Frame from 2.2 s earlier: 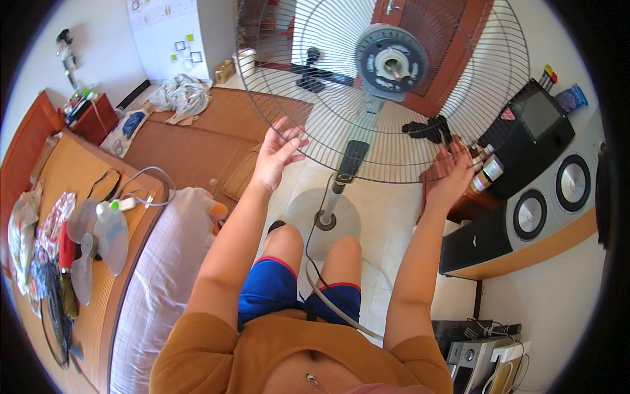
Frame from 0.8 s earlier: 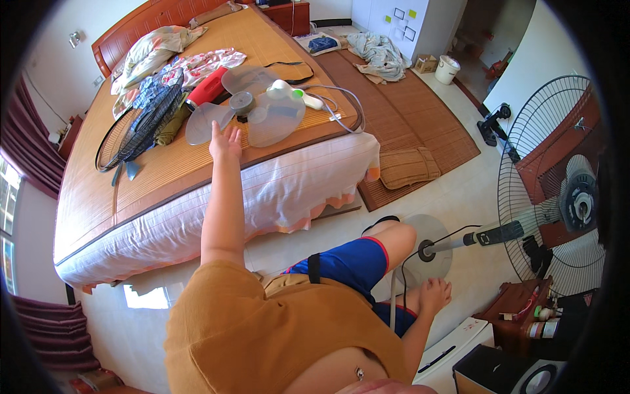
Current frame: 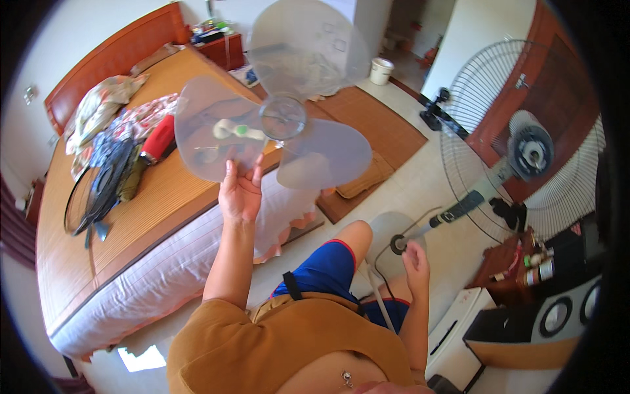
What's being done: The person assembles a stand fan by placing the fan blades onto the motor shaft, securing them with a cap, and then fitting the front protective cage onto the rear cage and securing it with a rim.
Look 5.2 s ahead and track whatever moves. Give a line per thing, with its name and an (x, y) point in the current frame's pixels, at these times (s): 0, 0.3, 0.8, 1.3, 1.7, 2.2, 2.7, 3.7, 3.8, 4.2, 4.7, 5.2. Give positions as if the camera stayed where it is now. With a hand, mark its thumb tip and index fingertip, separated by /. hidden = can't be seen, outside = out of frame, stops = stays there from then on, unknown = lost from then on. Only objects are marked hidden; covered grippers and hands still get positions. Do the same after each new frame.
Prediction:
translucent grey three-blade fan propeller: (282, 117) (391, 178) (420, 195) (532, 173) (534, 167) (535, 158) (541, 181) (532, 170) (531, 169) (533, 165) (529, 146) (534, 153)
stand fan with rear wire cage: (530, 154) (530, 154) (530, 154) (530, 154) (530, 154) (530, 154) (530, 154) (530, 154) (530, 154) (530, 154) (528, 135) (531, 139)
left hand: (226, 161)/(234, 147) (321, 171)/(336, 165) (394, 157)/(403, 154) (469, 159)/(470, 155) (472, 152)/(468, 147) (478, 146)/(474, 145) (477, 160)/(474, 155) (472, 147)/(471, 143) (472, 147)/(471, 143) (477, 145)/(473, 140) (445, 145)/(438, 129) (450, 153)/(451, 144)
right hand: (405, 256)/(410, 245) (424, 239)/(427, 224) (457, 251)/(461, 242) (540, 234)/(543, 228) (545, 226)/(547, 220) (547, 211)/(548, 209) (543, 235)/(546, 234) (541, 222)/(543, 220) (540, 219)/(542, 218) (542, 214)/(542, 215) (538, 189)/(561, 192) (517, 156)/(548, 153)

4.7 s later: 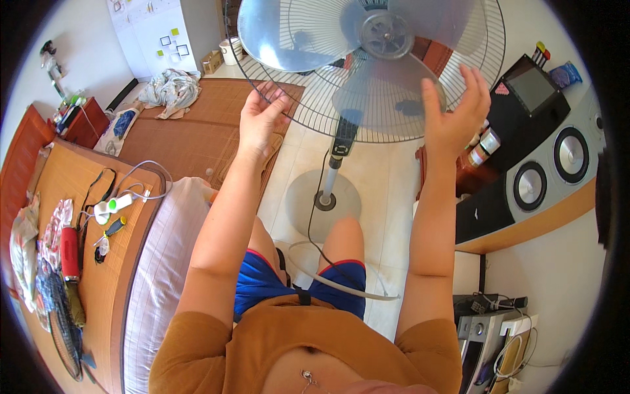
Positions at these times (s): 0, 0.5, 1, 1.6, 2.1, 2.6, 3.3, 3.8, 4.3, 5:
translucent grey three-blade fan propeller: (386, 36) (397, 41) (399, 44) (404, 53) stops
round translucent blade cap: hidden hidden (101, 250) (101, 250) (101, 250) (101, 250) (101, 250) (147, 230) (280, 179) (356, 34)
stand fan with rear wire cage: (376, 25) (369, 23) (229, 112) (229, 112) (229, 112) (229, 112) (229, 112) (229, 112) (229, 112) (365, 27)
black plastic ring nut: (100, 254) (100, 254) (100, 254) (100, 254) (103, 255) (102, 258) (98, 269) (96, 276) stops
left hand: (284, 98)/(272, 84) (298, 100)/(298, 90) (280, 130)/(268, 112) (97, 261)/(89, 251) (112, 262)/(106, 254) (114, 255)/(97, 247) (107, 260)/(95, 253) (112, 240)/(108, 236) (280, 188)/(290, 176) (294, 97)/(288, 88)
right hand: (427, 80)/(464, 67) (376, 56)/(420, 31) (389, 47)/(420, 20) (404, 104)/(429, 88) (347, 162)/(346, 145) (327, 181)/(323, 172) (323, 203)/(318, 197) (298, 221)/(295, 215) (292, 197)/(288, 183) (402, 66)/(406, 44)

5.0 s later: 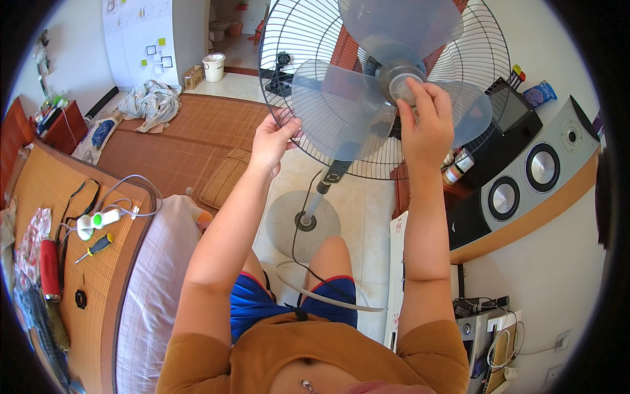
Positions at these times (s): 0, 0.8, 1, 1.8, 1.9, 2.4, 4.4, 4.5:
round translucent blade cap: (405, 88) (416, 95) (421, 97) (419, 104) (400, 127) hidden hidden hidden
stand fan with rear wire cage: (386, 69) (389, 74) (394, 74) (396, 74) (398, 73) (373, 115) (263, 180) (263, 180)
left hand: (298, 122)/(290, 112) (310, 146)/(306, 123) (310, 146)/(307, 124) (307, 147)/(304, 127) (307, 147)/(303, 128) (299, 149)/(298, 131) (142, 287)/(119, 270) (138, 289)/(117, 272)
right hand: (405, 102)/(413, 85) (414, 103)/(428, 104) (412, 105)/(432, 120) (412, 122)/(430, 122) (413, 132)/(431, 130) (334, 216)/(337, 214) (298, 303)/(292, 296) (300, 303)/(296, 297)

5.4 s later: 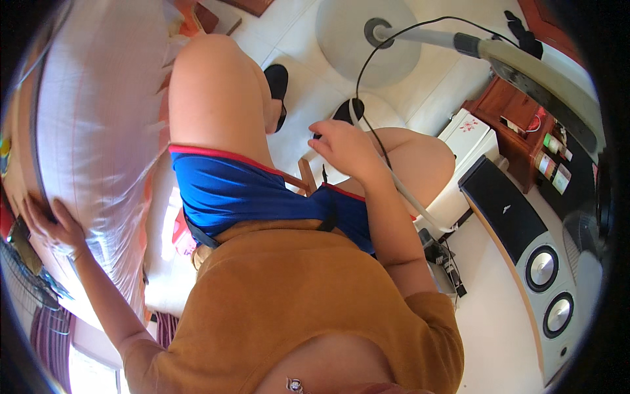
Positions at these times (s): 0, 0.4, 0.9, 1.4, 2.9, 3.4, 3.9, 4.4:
left hand: (51, 195)/(28, 195) (53, 187)/(31, 188) (271, 62)/(284, 34) (225, 38)/(216, 34) unknown
right hand: (317, 144)/(318, 132) (411, 220)/(413, 200) (459, 185)/(457, 180) (394, 109)/(403, 103) unknown

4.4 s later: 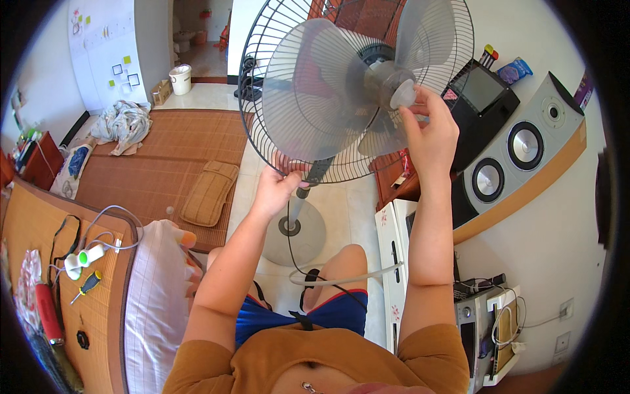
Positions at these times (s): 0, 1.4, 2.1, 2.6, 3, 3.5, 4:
round translucent blade cap: (403, 96) (408, 97) (419, 103) stops
stand fan with rear wire cage: (375, 68) (383, 68) (393, 68) (392, 74) stops
left hand: (299, 173)/(299, 147) (307, 176)/(310, 164) (314, 182)/(315, 160) (316, 183)/(316, 161) (316, 184)/(313, 153) stops
right hand: (406, 108)/(415, 89) (409, 112)/(415, 91) (419, 118)/(427, 98) (426, 116)/(432, 98) (427, 113)/(427, 102) (422, 114)/(434, 100) (423, 116)/(420, 110)

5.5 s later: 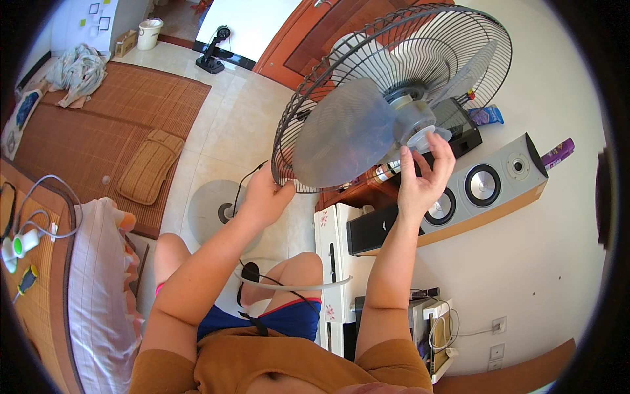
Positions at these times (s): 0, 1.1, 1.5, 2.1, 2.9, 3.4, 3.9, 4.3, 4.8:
round translucent blade cap: (422, 140) (420, 138) (420, 136) (420, 133) (418, 132) (414, 128) (418, 132) (411, 121) (412, 122)
stand fan with rear wire cage: (402, 99) (397, 101) (395, 98) (392, 97) (389, 98) (383, 99) (385, 101) (387, 96) (391, 94)
left hand: (289, 183)/(297, 159) (287, 181)/(292, 166) (286, 181)/(292, 165) (286, 181)/(292, 163) (286, 181)/(293, 162) (286, 180)/(291, 149) (290, 183)/(294, 148) (312, 162)/(250, 89) (347, 72)/(320, 18)
right hand: (412, 148)/(432, 137) (410, 151)/(439, 138) (409, 153)/(448, 137) (406, 169)/(437, 139) (418, 167)/(437, 146) (413, 134)/(426, 134) (411, 134)/(428, 131) (404, 124)/(421, 121) (405, 127)/(420, 123)

